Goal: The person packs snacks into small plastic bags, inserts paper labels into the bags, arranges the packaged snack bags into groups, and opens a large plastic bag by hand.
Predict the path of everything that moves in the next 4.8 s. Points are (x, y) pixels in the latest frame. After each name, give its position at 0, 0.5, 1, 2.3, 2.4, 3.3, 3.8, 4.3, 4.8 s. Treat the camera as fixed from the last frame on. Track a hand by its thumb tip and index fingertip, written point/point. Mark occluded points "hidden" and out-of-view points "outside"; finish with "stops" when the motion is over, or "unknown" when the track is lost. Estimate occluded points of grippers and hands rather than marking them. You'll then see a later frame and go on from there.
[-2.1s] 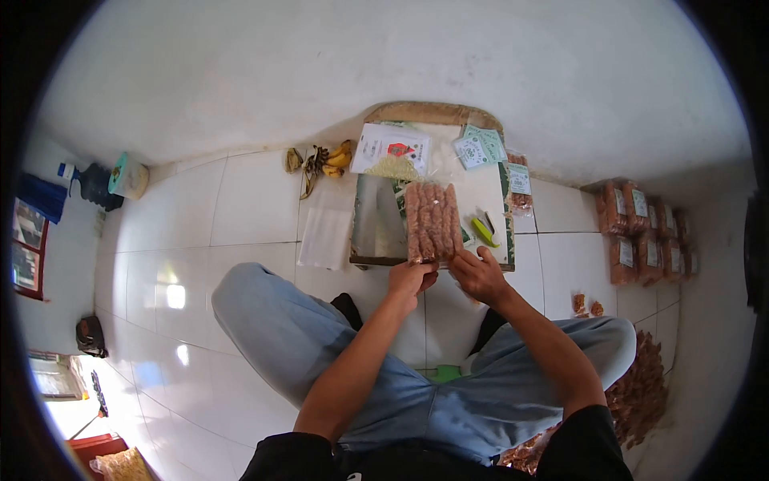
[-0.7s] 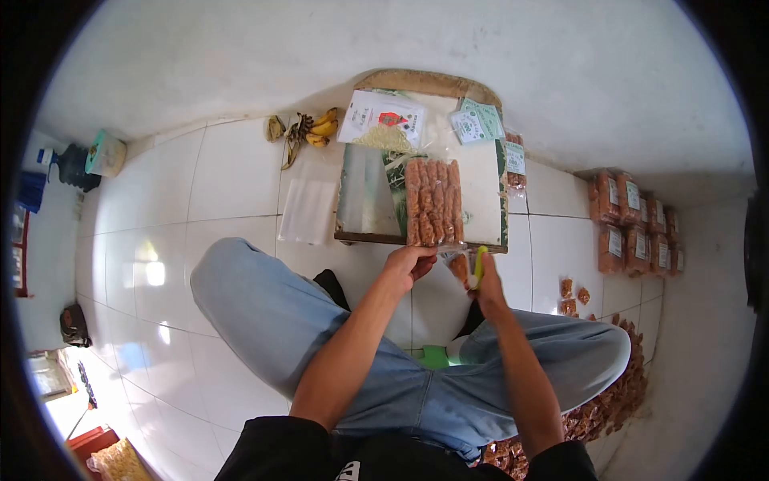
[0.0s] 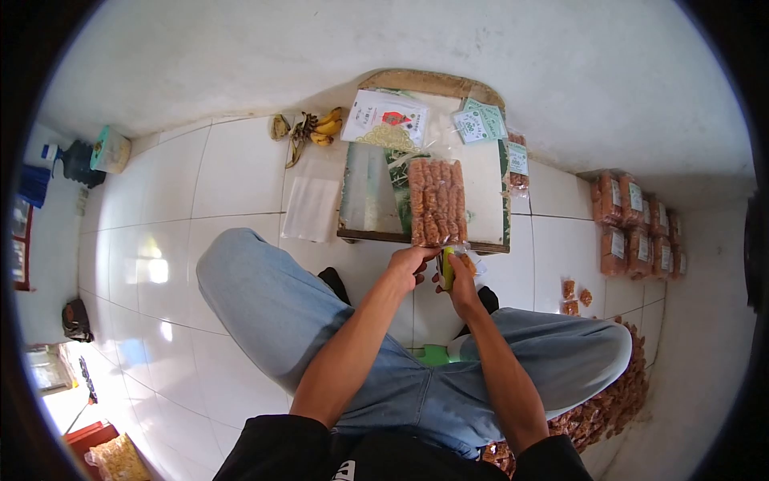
large labelled pack of brown snacks: (437, 204) (437, 204) (436, 202) (439, 196) (439, 196) (428, 204) (439, 238) (441, 229) (500, 200)
lime green stapler: (446, 267) (445, 265) (447, 268) (473, 226) (473, 226) hidden hidden (477, 227) (477, 227)
left hand: (438, 249)/(431, 249) (436, 248)/(429, 250) (435, 247)/(429, 249) (417, 234)/(419, 246) (416, 233)/(417, 244) (386, 207)/(386, 224) (449, 168)/(433, 178) (425, 153)/(422, 171) (435, 123)/(424, 140)
right hand: (451, 254)/(442, 258) (447, 250)/(438, 256) (455, 250)/(444, 255) (470, 226)/(488, 210) (470, 228)/(488, 209) (449, 220)/(453, 187) (454, 207)/(446, 190) (482, 261)/(467, 235) (527, 234)/(524, 218)

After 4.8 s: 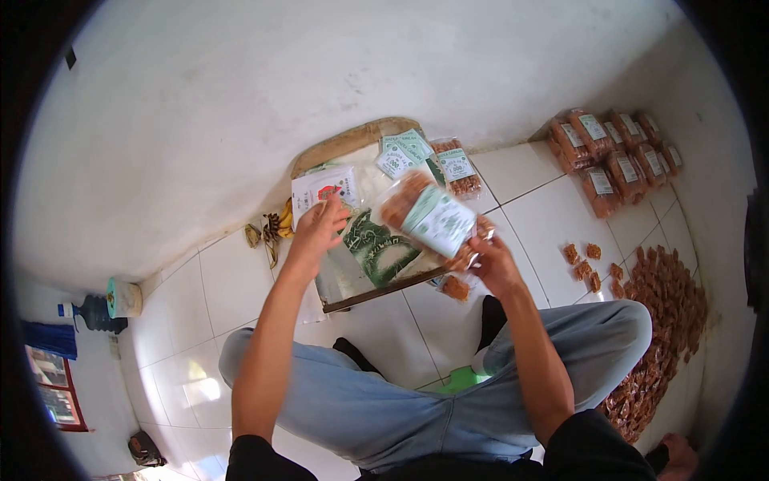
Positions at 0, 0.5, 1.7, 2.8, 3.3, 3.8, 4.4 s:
large labelled pack of brown snacks: (436, 221) (492, 238) hidden hidden hidden hidden hidden
left hand: (332, 195)/(341, 209) (340, 250)/(325, 240) (344, 278)/(332, 258) (341, 244)/(325, 211) (341, 247)/(321, 213) stops
right hand: (473, 241)/(471, 223) (505, 250)/(505, 247) (425, 186)/(426, 182) (368, 191)/(368, 189) (368, 194)/(363, 195) (354, 188)/(355, 189) (348, 189)/(356, 194)

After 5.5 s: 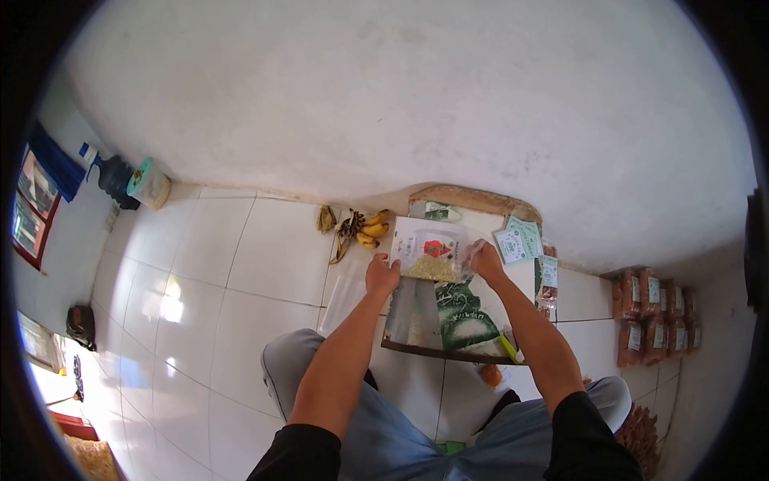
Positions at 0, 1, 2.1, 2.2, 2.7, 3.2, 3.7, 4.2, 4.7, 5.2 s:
large clear plastic bag: hidden hidden hidden hidden (478, 257) (479, 262) (481, 258) (486, 261) (492, 266) (507, 250)
left hand: (398, 260)/(384, 255) (397, 262)/(386, 255) (394, 261)/(390, 258) (394, 261)/(390, 258) (393, 259)/(389, 257) (392, 260)/(388, 258) (387, 261)/(383, 257) (395, 260)/(384, 246) (478, 314)/(493, 279) (480, 290)/(483, 265)
right hand: (469, 246)/(471, 249) (468, 261)/(476, 259) (454, 259)/(463, 260) (455, 258)/(463, 259) (468, 252)/(467, 253) (471, 251)/(470, 252) (485, 247)/(484, 250) (500, 243)/(500, 250) (498, 257)/(502, 259) (533, 229)/(532, 231)

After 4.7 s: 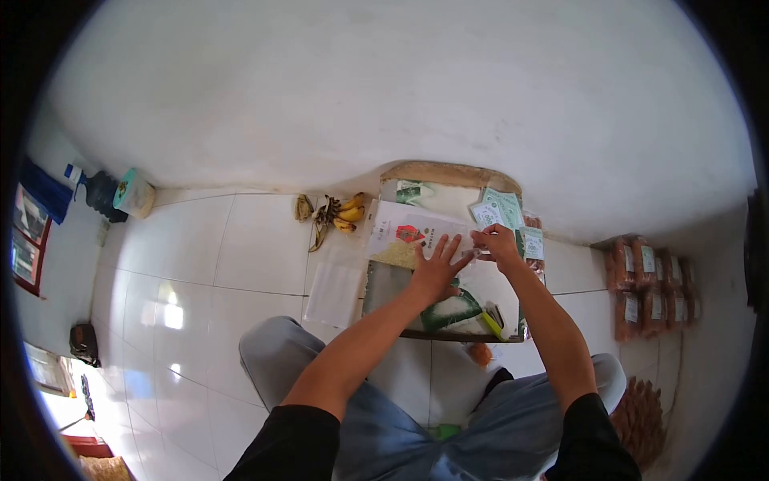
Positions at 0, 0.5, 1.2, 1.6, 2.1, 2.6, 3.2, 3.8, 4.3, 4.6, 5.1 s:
white packet of plastic bags with red logo: (407, 237) (399, 231) (400, 211) (420, 221) stops
large clear plastic bag: (469, 240) (482, 223) (560, 203) (547, 227) (577, 322) (552, 317) (503, 272) (457, 269) (461, 292) (450, 272) (468, 299)
left hand: (457, 291)/(470, 254) (458, 267)/(460, 241) (466, 218)/(460, 190) (454, 159)/(459, 171) (434, 252)/(433, 262) (465, 311)/(472, 307) (400, 252)/(405, 249) (381, 228)/(411, 243) (384, 225)/(386, 258) (373, 211)/(377, 230) (378, 204)/(376, 242)
right hand: (473, 231)/(479, 233) (508, 199)/(507, 202) (639, 168)/(619, 165) (636, 188)/(623, 187) (630, 250)/(615, 248) (638, 253)/(624, 237) (615, 243)/(619, 233) (557, 255)/(549, 258) (560, 250)/(555, 256) (591, 255)/(583, 268) (584, 354)/(557, 326)

